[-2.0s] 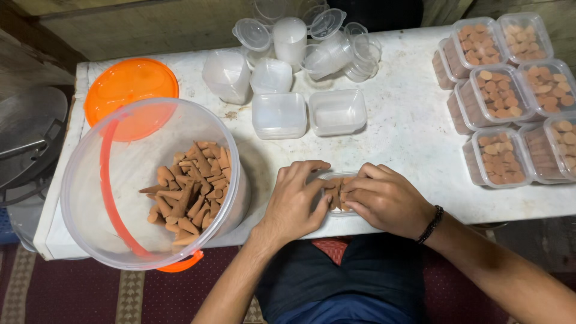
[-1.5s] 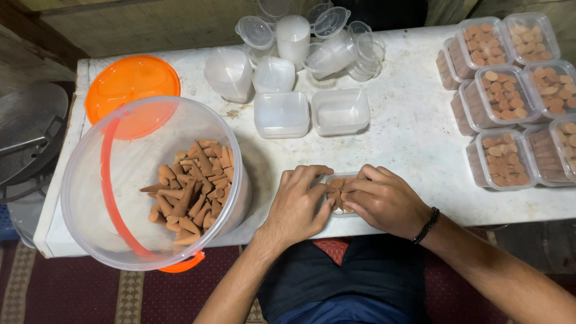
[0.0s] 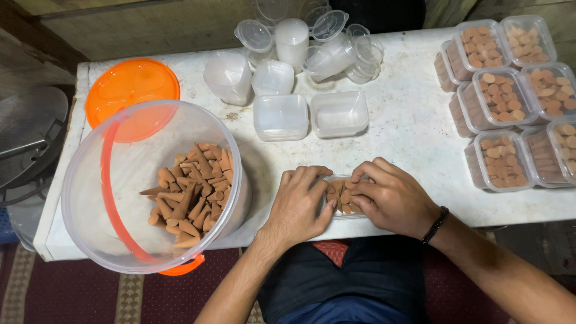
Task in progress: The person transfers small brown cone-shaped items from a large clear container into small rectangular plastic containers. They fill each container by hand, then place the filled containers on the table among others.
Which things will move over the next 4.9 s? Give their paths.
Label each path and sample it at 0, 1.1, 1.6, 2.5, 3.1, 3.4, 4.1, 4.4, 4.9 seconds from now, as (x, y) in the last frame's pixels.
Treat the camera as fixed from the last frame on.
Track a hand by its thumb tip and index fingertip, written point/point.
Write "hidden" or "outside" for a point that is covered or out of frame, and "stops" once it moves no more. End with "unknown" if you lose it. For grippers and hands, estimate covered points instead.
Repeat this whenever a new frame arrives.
small clear rectangular container of brown cones: (344, 196) (354, 206) stops
left hand: (332, 203)/(328, 195) (314, 244)/(320, 223) (170, 195)/(171, 201) (218, 192)/(240, 177) (217, 185)/(236, 179) (223, 183)/(228, 185) (198, 181)/(211, 164) (164, 175)/(170, 170) (359, 200)/(353, 206)
right hand: (355, 197)/(358, 197) (339, 175)/(320, 194) (180, 148)/(157, 153) (200, 143)/(169, 153) (198, 145)/(167, 154) (194, 145)/(166, 153) (193, 141)/(172, 146) (275, 167)/(263, 155) (388, 194)/(374, 189)

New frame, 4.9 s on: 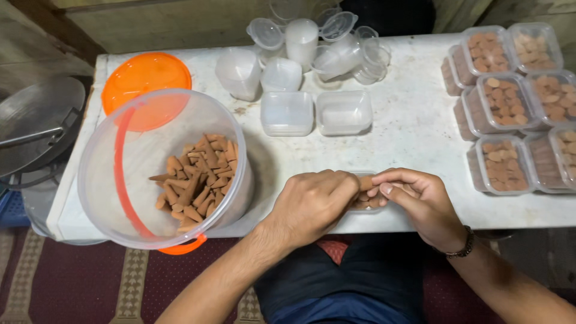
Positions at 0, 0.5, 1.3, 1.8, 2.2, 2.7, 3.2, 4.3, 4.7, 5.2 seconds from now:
small clear rectangular container of brown cones: (362, 194) (350, 192) (352, 193) (351, 192) (351, 192) (351, 192) (351, 192) (341, 202) stops
left hand: (354, 189)/(349, 194) (341, 183)/(333, 179) (330, 176)/(327, 167) (344, 194)/(338, 156) (342, 196)/(342, 157) (326, 187)/(329, 157) (323, 202)/(327, 169) (178, 161)/(180, 157) (165, 178)/(164, 175) (172, 186)/(178, 183)
right hand: (384, 188)/(372, 182) (366, 193)/(364, 189) (358, 204)/(363, 208) (358, 204)/(362, 207) (370, 206)/(360, 204) (376, 200)/(363, 201) (374, 180)/(345, 174) (202, 119)/(175, 126) stops

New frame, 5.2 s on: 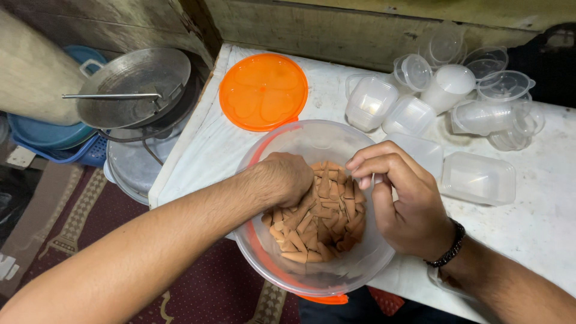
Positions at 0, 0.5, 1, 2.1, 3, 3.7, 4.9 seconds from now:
small clear rectangular container of brown cones: (450, 281) (450, 281) (450, 281) (450, 281) (450, 281) (450, 281) (468, 269)
small brown cone: hidden hidden hidden hidden hidden (514, 303) (469, 283)
left hand: (284, 203)/(287, 200) (283, 204)/(286, 204) (287, 205)/(293, 207) (317, 178)/(315, 190) (328, 182)/(310, 179) (493, 310)/(483, 290) (456, 265)/(450, 238)
right hand: (385, 174)/(358, 178) (388, 173)/(361, 176) (387, 175)/(359, 176) (390, 178)/(360, 179) (401, 173)/(392, 177) (537, 323)/(534, 307) (474, 296)/(473, 296)

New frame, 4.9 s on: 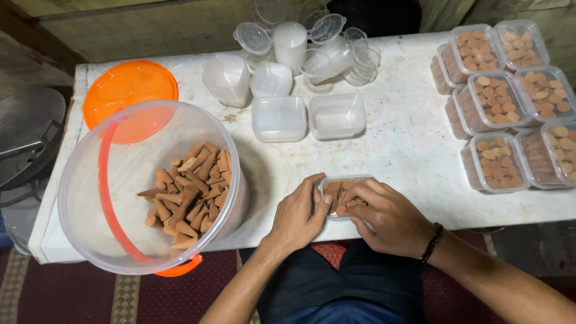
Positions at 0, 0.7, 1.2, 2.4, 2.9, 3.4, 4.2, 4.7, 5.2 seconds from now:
clear rectangular plastic lid: (279, 115) (279, 115) (279, 115) (279, 115) (274, 116) (272, 115) (271, 114) (276, 104) (346, 183)
left hand: (328, 196)/(323, 175) (333, 213)/(320, 167) (333, 211)/(319, 166) (270, 139)/(235, 119) (274, 139)/(236, 120) (273, 139)/(235, 120) (276, 135)/(236, 119) (274, 135)/(253, 118) (271, 141)/(255, 123)
right hand: (349, 216)/(350, 217) (366, 210)/(351, 214) (374, 209)/(360, 215) (293, 134)/(295, 133) (291, 131)/(297, 134) (291, 129)/(296, 131) (294, 124)/(297, 128) (303, 110)/(303, 110) (366, 205)/(370, 207)

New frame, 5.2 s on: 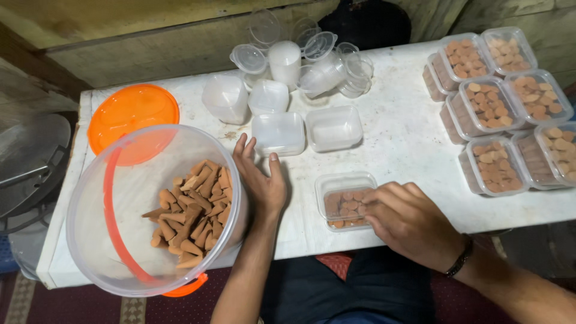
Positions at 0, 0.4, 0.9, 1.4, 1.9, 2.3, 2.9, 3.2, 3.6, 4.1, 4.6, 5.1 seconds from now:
clear rectangular plastic lid: (346, 194) (350, 203) (348, 203) (317, 175) (320, 178) (320, 178) (318, 178) (319, 177) (320, 178) (351, 204) (356, 207) (359, 207)
left hand: (271, 156)/(254, 140) (330, 198)/(328, 177) (334, 198)/(332, 185) (287, 175)/(288, 170) (289, 176)/(290, 171) (289, 177)/(290, 171) (288, 176)/(289, 171) (288, 177)/(289, 172) (289, 177)/(290, 171) (324, 192)/(324, 185) (333, 191)/(334, 188) (331, 192)/(334, 190)
right hand: (366, 214)/(370, 216) (374, 226)/(374, 226) (376, 227)/(373, 225) (346, 213)/(347, 212) (333, 212)/(340, 213) (334, 213)/(334, 214) (343, 212)/(341, 209) (339, 212)/(338, 212) (338, 212)/(335, 210) (371, 193)/(367, 181) (372, 197)/(368, 185) (382, 193)/(373, 182)

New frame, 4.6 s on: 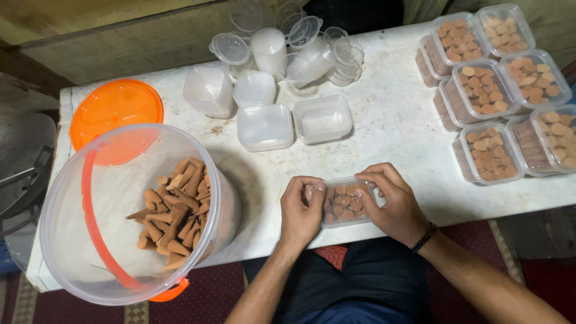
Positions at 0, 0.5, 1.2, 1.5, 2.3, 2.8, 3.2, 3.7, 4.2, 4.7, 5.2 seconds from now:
small clear rectangular container of brown cones: (346, 203) (347, 204) (347, 204) (347, 205) (346, 204) (346, 203) (345, 202) (345, 202) (346, 201) (352, 187) (367, 173)
clear rectangular plastic lid: (344, 201) (347, 201) (347, 202) (347, 203) (346, 202) (346, 201) (345, 201) (345, 200) (346, 199) (352, 185) (367, 171)
left hand: (320, 185)/(321, 182) (318, 186)/(321, 184) (315, 184)/(321, 184) (316, 186)/(321, 185) (322, 193)/(321, 180) (333, 216)/(319, 179) (338, 224)/(320, 179) (336, 226)/(315, 180) (332, 220)/(316, 175) (330, 185)/(324, 185) (372, 204)/(340, 160)
right hand: (360, 191)/(356, 178) (370, 185)/(361, 175) (369, 186)/(360, 176) (365, 190)/(356, 180) (365, 189)/(356, 175) (364, 192)/(357, 176) (360, 195)/(358, 177) (360, 194)/(356, 177) (368, 202)/(362, 181) (379, 203)/(372, 186) (387, 200)/(386, 182)

